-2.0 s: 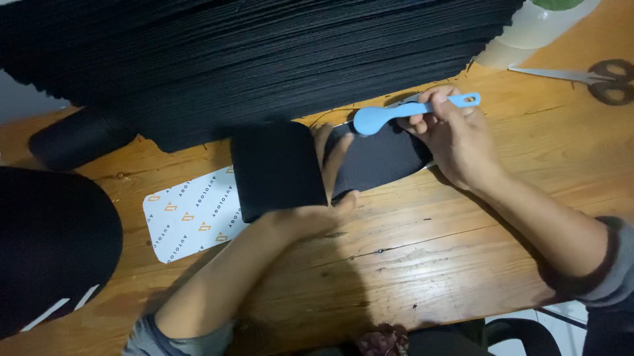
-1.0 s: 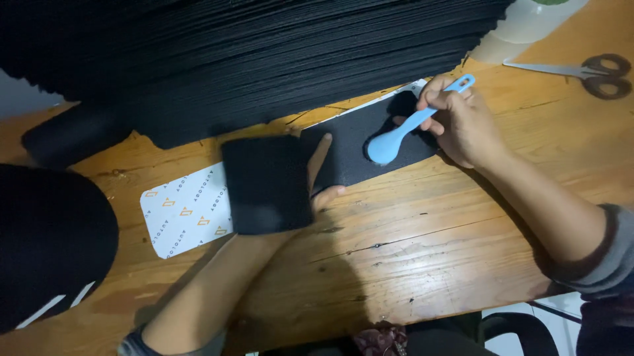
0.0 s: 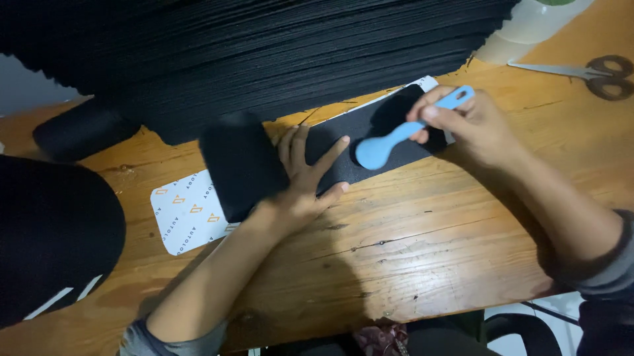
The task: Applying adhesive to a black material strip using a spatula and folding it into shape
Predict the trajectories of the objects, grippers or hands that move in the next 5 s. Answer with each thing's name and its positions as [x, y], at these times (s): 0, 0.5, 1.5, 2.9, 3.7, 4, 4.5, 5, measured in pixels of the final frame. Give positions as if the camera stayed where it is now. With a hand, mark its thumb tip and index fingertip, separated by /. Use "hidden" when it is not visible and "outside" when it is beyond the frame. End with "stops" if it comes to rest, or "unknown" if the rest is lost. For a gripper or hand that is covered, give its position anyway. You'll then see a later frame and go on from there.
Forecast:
light blue plastic brush: [410, 130] [424, 234] [424, 90] [405, 105] [375, 142] [401, 109] [409, 103] [409, 97]
black fabric strip: [322, 148] [318, 146] [325, 145] [335, 159] [326, 164] [331, 158] [320, 156] [323, 155]
white logo-printed card: [188, 212] [188, 212] [188, 212] [188, 212] [192, 205] [187, 209] [164, 207] [167, 207]
left hand: [346, 186]/[343, 142] [345, 181]/[342, 139] [349, 186]/[356, 146] [348, 185]/[332, 135] [355, 183]/[323, 111] [354, 184]/[327, 114] [296, 197]/[287, 141] [305, 197]/[292, 140]
right hand: [422, 110]/[410, 112] [418, 216]/[416, 224] [444, 79]/[433, 78] [422, 91]/[412, 92] [386, 138]/[382, 135] [416, 97]/[406, 97] [424, 86]/[417, 89] [426, 85]/[419, 88]

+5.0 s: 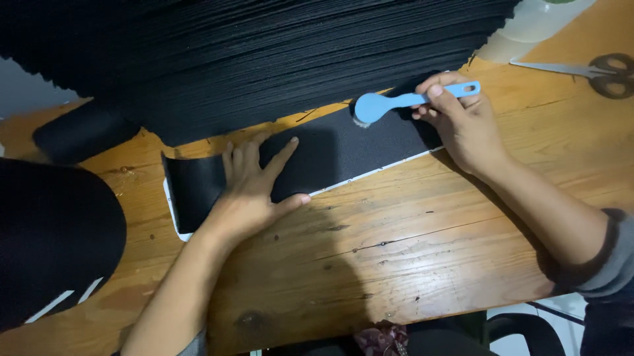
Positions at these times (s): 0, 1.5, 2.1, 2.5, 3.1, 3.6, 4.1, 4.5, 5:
light blue plastic brush: [412, 99] [418, 97] [428, 119] [423, 102] [420, 93] [421, 143] [416, 138] [410, 101] [404, 134]
black fabric strip: [327, 156] [357, 157] [354, 156] [354, 156] [354, 157] [354, 156] [353, 156] [354, 157] [349, 156]
white logo-printed card: [171, 210] [354, 190] stops
left hand: [309, 199]/[296, 142] [344, 196]/[331, 141] [315, 208]/[309, 145] stops
right hand: [429, 87]/[421, 90] [436, 79]/[430, 80] [440, 93]/[432, 103] [443, 87]/[442, 95] [440, 79]/[431, 81] [426, 118]/[422, 134] [424, 112]/[421, 126] [429, 92]/[419, 95] [415, 111]/[409, 126]

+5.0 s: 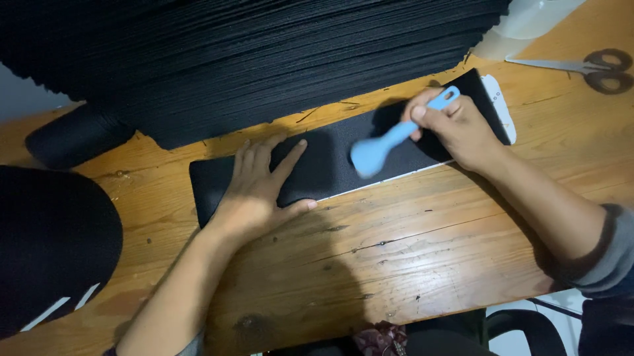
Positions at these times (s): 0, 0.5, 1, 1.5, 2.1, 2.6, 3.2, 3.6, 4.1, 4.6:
light blue plastic brush: [401, 133] [414, 143] [403, 111] [400, 106] [397, 106] [401, 150] [396, 141] [402, 123] [417, 93] [421, 132]
black fabric strip: [347, 155] [351, 156] [351, 159] [352, 158] [356, 156] [354, 154] [350, 150] [363, 166] [372, 146] [370, 144]
white logo-printed card: [355, 190] [355, 190] [355, 190] [356, 188] [499, 110] [501, 109] [504, 110] [505, 109] [514, 102] [517, 103]
left hand: [314, 205]/[303, 143] [312, 206]/[303, 143] [314, 203]/[305, 142] [316, 204]/[307, 144] [318, 204]/[316, 152] [319, 205]/[316, 150] [314, 204]/[313, 152] [317, 200]/[310, 152] [309, 203]/[305, 150] [301, 203]/[302, 148]
right hand: [412, 109]/[406, 124] [415, 121]/[413, 133] [416, 95]/[410, 97] [416, 94]/[408, 94] [413, 97]/[405, 96] [405, 128]/[401, 133] [406, 118]/[401, 121] [420, 104]/[405, 110] [443, 77]/[431, 83] [435, 108]/[423, 119]

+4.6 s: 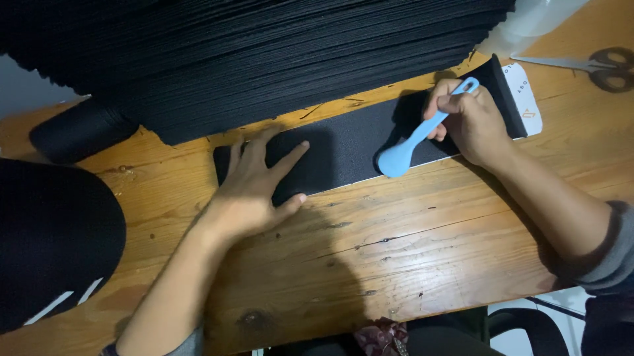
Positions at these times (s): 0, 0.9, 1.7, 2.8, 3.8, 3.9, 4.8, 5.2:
light blue plastic brush: [425, 130] [409, 196] [424, 191] [419, 135] [409, 113] [407, 98] [403, 111] [407, 119]
black fabric strip: [374, 141] [377, 140] [379, 139] [379, 140] [385, 149] [382, 143] [382, 145] [390, 147]
right hand: [439, 105]/[427, 116] [413, 171]/[408, 187] [428, 151]/[447, 167] [432, 106]/[424, 121] [436, 89]/[424, 99] [435, 82]/[419, 91] [425, 93]/[412, 101] [433, 94]/[423, 106]

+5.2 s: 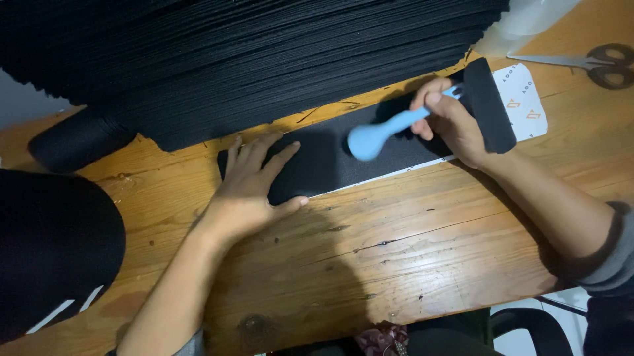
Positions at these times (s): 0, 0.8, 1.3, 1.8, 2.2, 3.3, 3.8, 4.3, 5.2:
light blue plastic brush: [402, 121] [412, 131] [407, 111] [406, 101] [412, 140] [410, 134] [400, 130] [398, 104] [397, 103]
black fabric strip: [386, 149] [382, 134] [391, 143] [391, 142] [389, 137] [388, 133] [396, 148] [394, 140] [395, 140]
white logo-printed card: [522, 101] [529, 102] [532, 99] stops
right hand: [428, 95]/[418, 108] [430, 96]/[423, 118] [430, 85]/[421, 101] [434, 82]/[418, 92] [424, 106]/[418, 126] [430, 102]/[421, 120] [423, 99]/[409, 119] [430, 87]/[413, 96] [426, 86]/[409, 94]

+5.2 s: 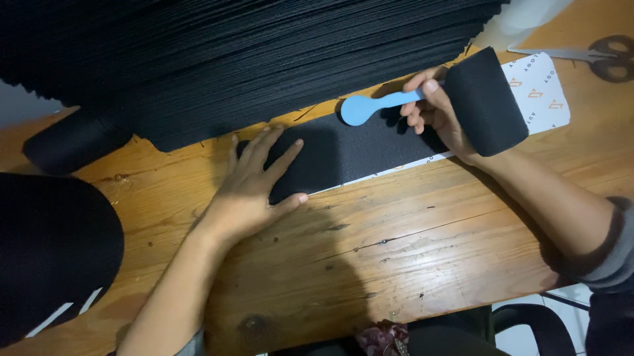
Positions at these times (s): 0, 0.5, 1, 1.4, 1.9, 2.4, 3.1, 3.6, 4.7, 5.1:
light blue plastic brush: [396, 99] [408, 146] [396, 106] [410, 142] [396, 103] [399, 119] [404, 131] [402, 141] [393, 108] [395, 109]
black fabric strip: [394, 136] [392, 134] [398, 136] [396, 132] [399, 137] [399, 141] [387, 126] [391, 128] [403, 145] [404, 144]
white logo-printed card: [539, 93] [540, 96] [544, 92] [546, 95] [546, 92] [547, 93] [548, 93] [547, 93] [554, 92] [554, 92]
right hand: [425, 80]/[408, 89] [418, 110]/[412, 130] [424, 84]/[406, 96] [419, 112]/[415, 130] [425, 82]/[407, 93] [424, 87]/[412, 108] [426, 97]/[411, 120] [415, 107]/[408, 128] [426, 89]/[408, 100] [425, 85]/[404, 100]

